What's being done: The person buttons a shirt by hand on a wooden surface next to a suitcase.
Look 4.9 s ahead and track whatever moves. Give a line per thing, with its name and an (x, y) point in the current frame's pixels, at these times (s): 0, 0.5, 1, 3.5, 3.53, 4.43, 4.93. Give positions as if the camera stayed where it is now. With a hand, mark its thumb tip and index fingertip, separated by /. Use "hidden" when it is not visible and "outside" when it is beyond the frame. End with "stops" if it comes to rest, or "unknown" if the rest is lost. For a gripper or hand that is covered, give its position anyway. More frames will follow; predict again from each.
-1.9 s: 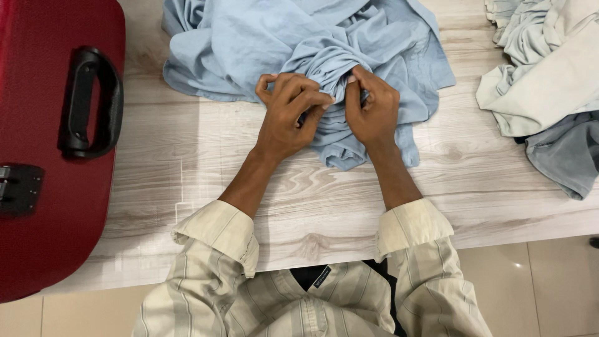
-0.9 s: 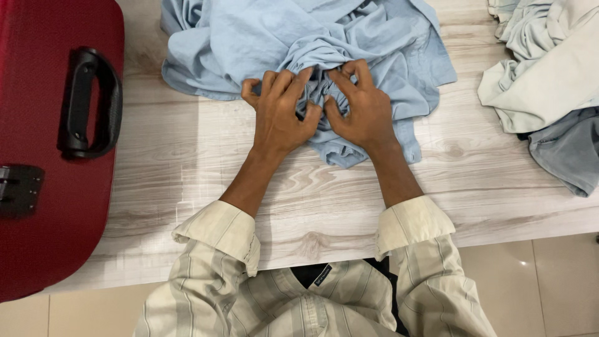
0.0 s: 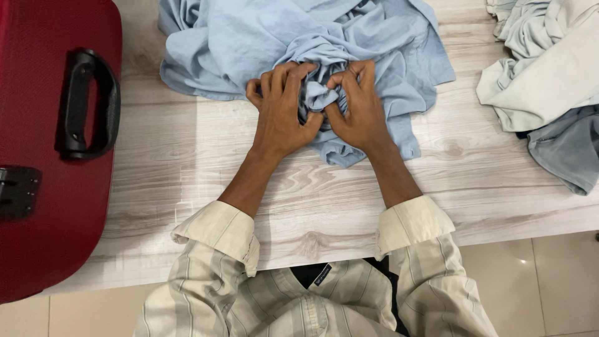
light blue button-up shirt: (311, 49) (313, 49) (310, 54) (373, 104) (372, 108) (343, 136) (344, 159)
left hand: (316, 118)/(313, 70) (317, 112)/(317, 91) (302, 98)/(303, 87) (260, 111)/(249, 64) (256, 116)/(251, 72) (275, 209)/(276, 192) (259, 103)/(248, 84)
right hand: (327, 102)/(331, 83) (348, 93)/(347, 81) (343, 102)/(334, 81) (579, 133)/outside (579, 133)/outside (278, 196)/(265, 181) (277, 261)/(277, 253)

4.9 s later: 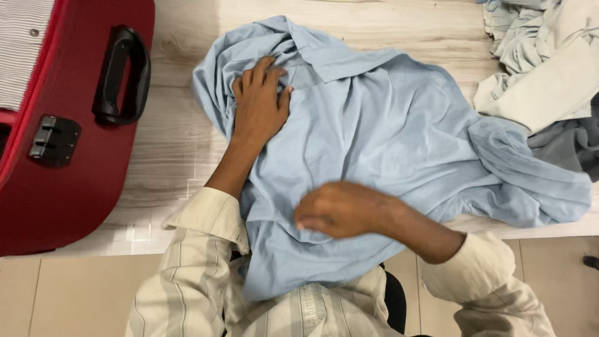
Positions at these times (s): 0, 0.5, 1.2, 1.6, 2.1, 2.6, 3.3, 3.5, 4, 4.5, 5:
light blue button-up shirt: (365, 145) (343, 148) (335, 145) (332, 150) (331, 153) (334, 154) (344, 154) (347, 156) (367, 179) (360, 166) (355, 169)
left hand: (289, 92)/(282, 75) (290, 134)/(279, 123) (266, 129)/(260, 114) (247, 125)/(246, 111) (230, 143)/(229, 122) (317, 92)/(306, 60) (300, 124)/(300, 93) (295, 124)/(297, 118) (350, 117)/(335, 111) (244, 81)/(241, 85) (323, 111)/(331, 103)
right hand: (300, 229)/(298, 224) (320, 60)/(329, 29) (315, 76)/(308, 77) (302, 99)/(289, 94) (293, 115)/(286, 63) (330, 52)/(374, 26) (307, 104)/(312, 103) (322, 113)/(314, 74) (345, 101)/(389, 18) (350, 97)/(365, 88) (347, 87)/(342, 85)

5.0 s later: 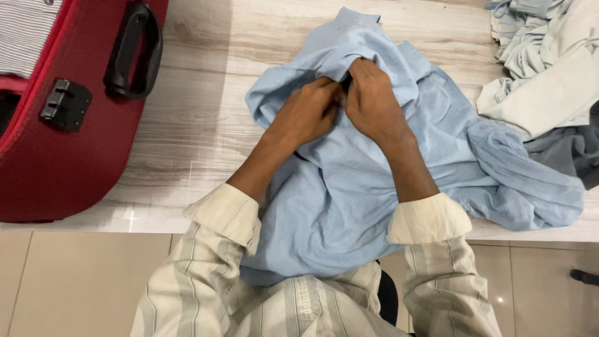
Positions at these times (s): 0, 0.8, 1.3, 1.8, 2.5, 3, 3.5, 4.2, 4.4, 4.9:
light blue button-up shirt: (360, 164) (353, 142) (356, 133) (355, 140) stops
left hand: (331, 105)/(340, 97) (338, 61)/(324, 59) (330, 49)/(329, 47) (327, 58)/(324, 65) (338, 59)/(337, 48) (336, 65)/(332, 46) (339, 78)/(334, 34) (332, 74)/(302, 15) (328, 73)/(326, 26) (328, 80)/(324, 74)
right hand: (356, 81)/(352, 80) (347, 56)/(349, 55) (378, 73)/(372, 71) (357, 81)/(357, 82) (371, 50)/(368, 52) (378, 46)/(380, 35) (351, 59)/(350, 47) (370, 59)/(366, 56) (360, 57)/(359, 52) (351, 70)/(339, 52)

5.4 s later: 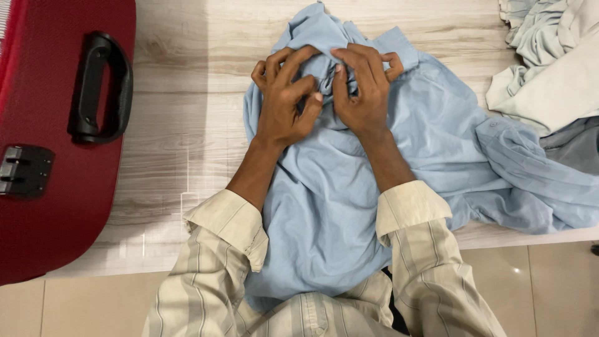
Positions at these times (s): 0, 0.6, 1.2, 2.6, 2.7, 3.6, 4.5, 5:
left hand: (321, 101)/(311, 98) (293, 77)/(303, 69) (304, 84)/(332, 64) (310, 90)/(291, 51) (316, 92)/(295, 53) (314, 100)/(319, 44) (326, 102)/(317, 94) (321, 88)/(311, 91)
right hand: (338, 67)/(335, 54) (347, 66)/(339, 71) (328, 77)/(330, 69) (348, 88)/(341, 83) (323, 102)/(313, 101) (324, 83)/(325, 80) (328, 86)/(333, 91) (334, 82)/(338, 57)

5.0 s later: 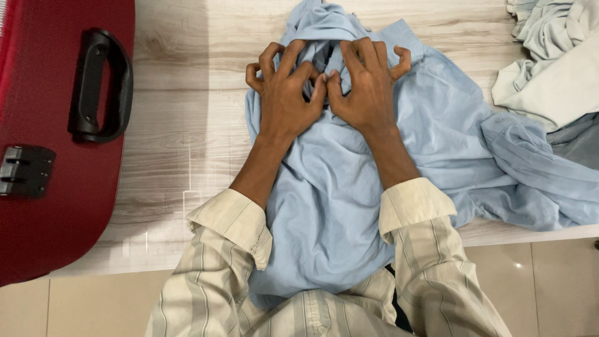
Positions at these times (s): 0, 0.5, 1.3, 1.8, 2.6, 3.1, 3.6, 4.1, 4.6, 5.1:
left hand: (322, 82)/(313, 85) (314, 83)/(314, 69) (327, 93)/(335, 43) (326, 91)/(321, 44) (319, 84)/(314, 81) (326, 103)/(326, 56) (332, 90)/(315, 37) (314, 91)/(298, 37) (355, 116)/(320, 45) (284, 73)/(307, 47)
right hand: (336, 75)/(341, 49) (330, 75)/(330, 61) (337, 75)/(337, 67) (390, 68)/(384, 63) (341, 70)/(344, 51) (342, 68)/(342, 64) (415, 42)/(413, 32) (362, 63)/(366, 38) (341, 73)/(357, 45) (393, 52)/(352, 65)

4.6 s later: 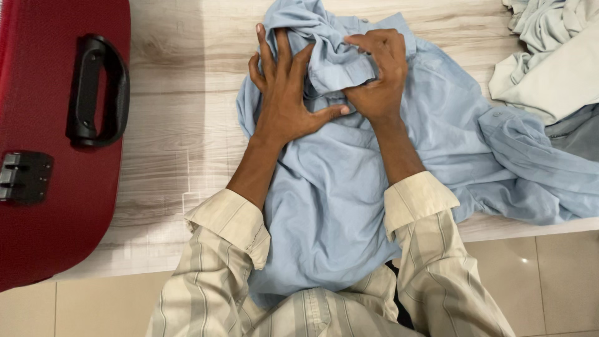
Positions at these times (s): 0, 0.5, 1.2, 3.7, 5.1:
light blue button-up shirt: (351, 154) (353, 154) (342, 174) (333, 139) (327, 82)
left hand: (349, 113)/(311, 43) (276, 72)/(298, 45) outside (220, 23)/(217, 15) (254, 4)/outside
right hand: (333, 70)/(348, 42) (383, 47)/(343, 61) (290, 130)/(281, 112) (226, 237)/(216, 229) (390, 225)/(411, 186)

